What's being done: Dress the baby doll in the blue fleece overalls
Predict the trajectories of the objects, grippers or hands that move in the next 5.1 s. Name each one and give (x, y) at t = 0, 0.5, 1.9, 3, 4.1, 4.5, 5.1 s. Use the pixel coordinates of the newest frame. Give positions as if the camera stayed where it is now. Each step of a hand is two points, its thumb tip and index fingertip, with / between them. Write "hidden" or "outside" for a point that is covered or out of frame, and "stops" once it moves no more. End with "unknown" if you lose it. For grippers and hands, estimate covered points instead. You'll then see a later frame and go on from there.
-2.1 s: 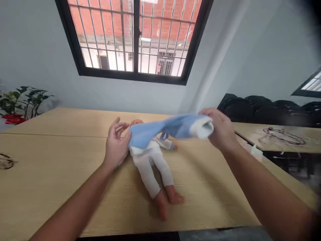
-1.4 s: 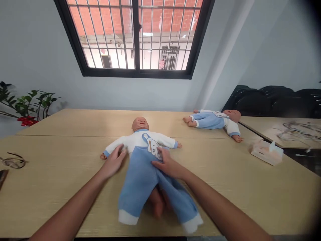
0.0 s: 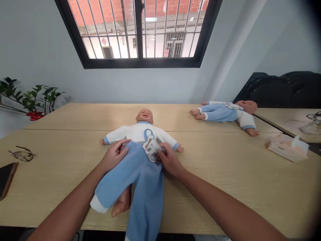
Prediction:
right hand: (158, 149)/(156, 148) (157, 151)/(155, 150) (156, 155)/(153, 151) stops

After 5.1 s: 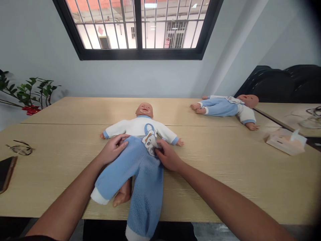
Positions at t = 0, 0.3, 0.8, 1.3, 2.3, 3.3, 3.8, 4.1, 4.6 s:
left hand: (128, 142)/(129, 136) (128, 141)/(129, 136) (128, 142)/(129, 136) (128, 142)/(129, 136) (127, 139)/(126, 139) (127, 143)/(121, 129) (123, 140)/(127, 138) (130, 148)/(129, 148) (119, 149)/(130, 146)
right hand: (156, 149)/(153, 146) (156, 149)/(153, 146) (156, 149)/(153, 146) (156, 148)/(153, 144) (151, 127)/(147, 122) (140, 148)/(129, 151) (132, 158)/(129, 148) (132, 142)/(136, 145) (138, 149)/(146, 149)

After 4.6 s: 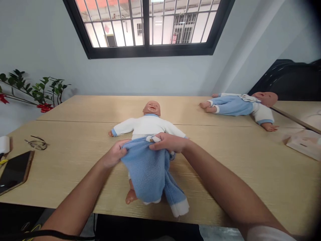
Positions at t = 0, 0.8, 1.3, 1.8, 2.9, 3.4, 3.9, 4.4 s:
blue fleece overalls: (149, 167) (151, 166) (151, 165) (153, 167) (162, 193) (164, 186) (158, 166) (152, 157)
baby doll in a white top: (149, 131) (149, 131) (149, 131) (149, 131) (148, 133) (153, 129) (159, 125) (161, 124)
left hand: (129, 147)/(139, 145) (133, 158)/(141, 146) (129, 140)/(138, 140) (128, 143)/(140, 142) (141, 196)/(144, 192) (146, 190)/(145, 183) (140, 164)/(142, 157) (125, 141)/(120, 135)
right hand: (148, 148)/(156, 148) (145, 150)/(140, 146) (145, 158)/(138, 147) (143, 160)/(134, 147) (136, 155)/(128, 155) (146, 139)/(140, 137) (158, 132)/(149, 123) (156, 137)/(148, 132)

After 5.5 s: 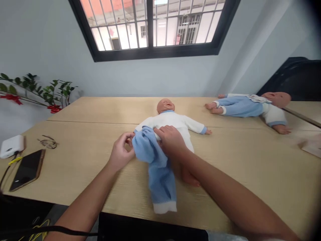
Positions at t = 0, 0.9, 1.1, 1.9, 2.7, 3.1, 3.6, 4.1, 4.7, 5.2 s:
blue fleece overalls: (155, 161) (156, 160) (155, 158) (152, 158) (142, 156) (165, 134) (171, 134) (172, 140) (173, 148) (173, 151)
baby doll in a white top: (173, 133) (174, 132) (174, 132) (173, 131) (172, 131) (170, 130) (170, 127) (168, 127) (169, 129) (170, 130)
left hand: (136, 145)/(137, 137) (147, 141)/(143, 136) (141, 137)/(145, 136) (144, 137)/(142, 143) (128, 129)/(130, 135) (125, 128)/(129, 131) (124, 128)/(128, 131) (133, 140)/(131, 141) (150, 180)/(147, 165) (149, 182)/(147, 173)
right hand: (160, 139)/(156, 134) (157, 138)/(155, 133) (159, 136)/(157, 130) (159, 138)/(155, 132) (145, 145)/(144, 142) (177, 116)/(178, 114) (188, 113)/(189, 109) (180, 120)/(179, 124) (174, 123)/(167, 117) (171, 128)/(163, 123)

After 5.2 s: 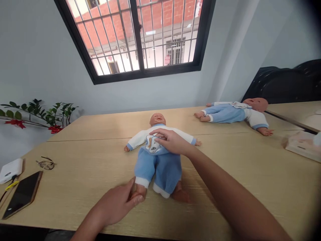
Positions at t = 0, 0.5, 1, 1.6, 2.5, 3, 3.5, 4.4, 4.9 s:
blue fleece overalls: (159, 161) (157, 165) (153, 159) (152, 159) (148, 157) (149, 153) (153, 158) (155, 165) (155, 163)
left hand: (139, 195)/(139, 186) (151, 150)/(151, 144) (147, 139)/(151, 135) (149, 139)/(153, 138) (145, 137)/(149, 132) (147, 138)/(151, 132) (147, 138)/(155, 148) (152, 162)/(156, 157) (150, 162)/(155, 154)
right hand: (155, 139)/(149, 136) (152, 143)/(148, 141) (156, 139)/(163, 139) (157, 135)/(159, 134) (153, 157)/(148, 149) (155, 140)/(147, 137) (155, 147)/(150, 145) (154, 153)/(156, 150) (164, 176)/(161, 170)

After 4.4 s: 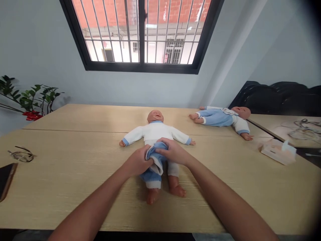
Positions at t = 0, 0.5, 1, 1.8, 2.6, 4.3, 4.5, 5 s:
blue fleece overalls: (154, 162) (154, 160) (157, 160) (162, 178) (160, 169) (168, 154) (166, 154) (164, 153)
left hand: (151, 159)/(155, 154) (150, 159)/(155, 151) (150, 166)/(157, 161) (163, 175)/(165, 174) (156, 162)/(150, 160) (162, 170)/(162, 160) (163, 171)/(161, 160) (166, 174)/(163, 162)
right hand: (155, 150)/(156, 147) (164, 173)/(160, 167) (178, 144)/(172, 144) (171, 148)/(175, 139) unknown

